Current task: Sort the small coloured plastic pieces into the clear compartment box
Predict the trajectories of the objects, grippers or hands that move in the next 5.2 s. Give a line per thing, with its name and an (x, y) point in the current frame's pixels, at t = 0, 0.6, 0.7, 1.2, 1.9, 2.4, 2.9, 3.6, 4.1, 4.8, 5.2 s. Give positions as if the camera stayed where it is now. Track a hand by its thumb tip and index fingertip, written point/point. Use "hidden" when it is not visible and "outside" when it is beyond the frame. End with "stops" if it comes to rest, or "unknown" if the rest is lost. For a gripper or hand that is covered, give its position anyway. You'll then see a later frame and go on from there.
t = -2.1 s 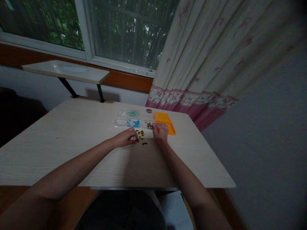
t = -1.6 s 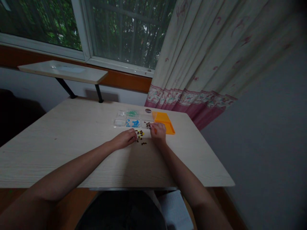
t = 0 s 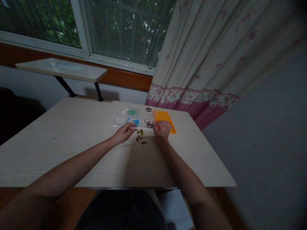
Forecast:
small dark brown bead: hidden hidden hidden hidden (137, 131) (143, 129) hidden hidden hidden hidden hidden
small dark brown bead: hidden hidden hidden hidden hidden hidden hidden (132, 129) (137, 132) (152, 125) (150, 123)
left hand: (135, 128)/(136, 127) (137, 141)/(139, 138) (137, 141)/(139, 138) (137, 141)/(137, 141) (136, 131)/(135, 133) (134, 128)/(137, 131) (136, 139)/(136, 138) (134, 127)/(132, 129) (136, 132)/(134, 130) stops
right hand: (154, 123)/(153, 123) (154, 125)/(153, 123) (154, 124)/(153, 123) (152, 126)/(151, 124) (139, 135)/(137, 130) (144, 130)/(143, 129) (158, 123)/(158, 122) (143, 131)/(142, 127) (137, 136)/(136, 133) (152, 125)/(151, 125) (151, 126)/(151, 122)

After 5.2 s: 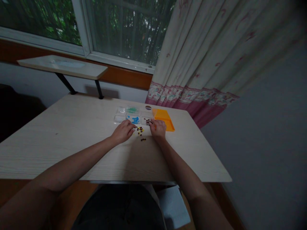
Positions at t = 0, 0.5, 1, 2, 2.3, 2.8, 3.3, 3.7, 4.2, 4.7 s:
small dark brown bead: hidden hidden (135, 130) (137, 131) (138, 131) (154, 120) (151, 121) hidden hidden hidden
left hand: (134, 131)/(137, 128) (134, 132)/(135, 129) (134, 132)/(136, 129) (137, 130)/(136, 133) (136, 129)/(136, 132) (138, 131)/(139, 132) (138, 131)/(139, 131) (138, 137)/(142, 134) (139, 143)/(143, 141) (139, 141)/(140, 139)
right hand: (151, 123)/(151, 120) (151, 124)/(150, 121) (150, 124)/(150, 121) (137, 133)/(138, 131) (138, 132)/(137, 132) (155, 120)/(155, 119) (152, 122)/(151, 120) stops

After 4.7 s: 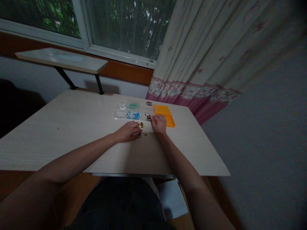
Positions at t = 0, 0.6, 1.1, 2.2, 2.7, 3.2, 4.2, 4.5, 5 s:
small dark brown bead: (141, 134) (135, 127) (138, 125) (155, 116) hidden hidden hidden hidden hidden
small dark brown bead: hidden hidden hidden hidden (132, 124) (135, 126) (139, 125) (153, 117) hidden
left hand: (140, 136)/(140, 134) (135, 126)/(133, 126) (135, 123)/(133, 124) (134, 121)/(132, 125) (134, 120)/(131, 125) (135, 124)/(135, 127) (136, 124)/(137, 124) (135, 125)/(138, 122) (135, 128)/(139, 125)
right hand: (152, 118)/(151, 117) (152, 118)/(151, 117) (139, 129)/(138, 127) (156, 116)/(156, 115) (146, 120)/(145, 118) (136, 129)/(136, 127) (140, 125)/(139, 125) (154, 117)/(153, 116) (153, 118)/(151, 116)

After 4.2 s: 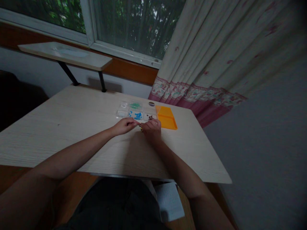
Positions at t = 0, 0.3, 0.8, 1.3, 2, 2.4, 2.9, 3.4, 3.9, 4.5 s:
small dark brown bead: (141, 125) (155, 118) hidden hidden hidden hidden hidden hidden hidden hidden
small dark brown bead: hidden hidden hidden (137, 127) (137, 125) (138, 126) (139, 125) (154, 119) hidden hidden
right hand: (141, 125)/(141, 125) (156, 118)/(155, 117) (155, 119)/(153, 117) (153, 119)/(152, 119) (140, 129)/(140, 127) (139, 129)/(138, 126) (140, 128)/(139, 126) (154, 119)/(154, 119) stops

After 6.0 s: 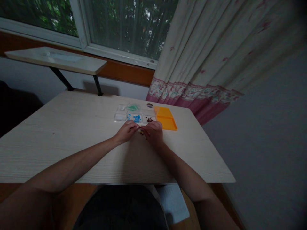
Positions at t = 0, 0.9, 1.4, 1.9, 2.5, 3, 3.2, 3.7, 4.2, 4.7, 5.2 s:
small dark brown bead: (140, 127) (155, 120) hidden hidden hidden hidden hidden hidden hidden hidden hidden
small dark brown bead: hidden hidden (143, 134) (139, 132) (138, 127) (139, 129) (140, 128) (154, 120) hidden hidden hidden
left hand: (139, 127)/(140, 129) (138, 129)/(141, 127) (140, 137)/(144, 135) (140, 133)/(139, 132) (138, 126)/(137, 129) (138, 127)/(138, 130) (138, 127)/(139, 129) (137, 126)/(140, 126) (136, 130)/(140, 129) (139, 135)/(142, 133) (140, 135)/(140, 133)
right hand: (142, 129)/(141, 128) (155, 120)/(154, 120) (155, 120)/(153, 120) (154, 120)/(153, 121) (140, 131)/(139, 127) (140, 130)/(140, 129) (142, 128)/(142, 128) (156, 120)/(155, 120) stops

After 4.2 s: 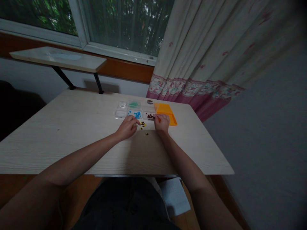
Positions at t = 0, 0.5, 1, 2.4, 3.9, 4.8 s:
small dark brown bead: hidden (141, 128) (139, 129) (139, 124) (150, 117) hidden
left hand: (136, 126)/(140, 124) (139, 130)/(142, 128) (140, 131)/(140, 129) (138, 123)/(137, 127) (140, 130)/(143, 126) (139, 129)/(139, 128)
right hand: (155, 116)/(154, 115) (155, 116)/(154, 116) (154, 116)/(153, 116) (139, 125)/(139, 124) (151, 118)/(150, 117) (151, 118)/(150, 117)

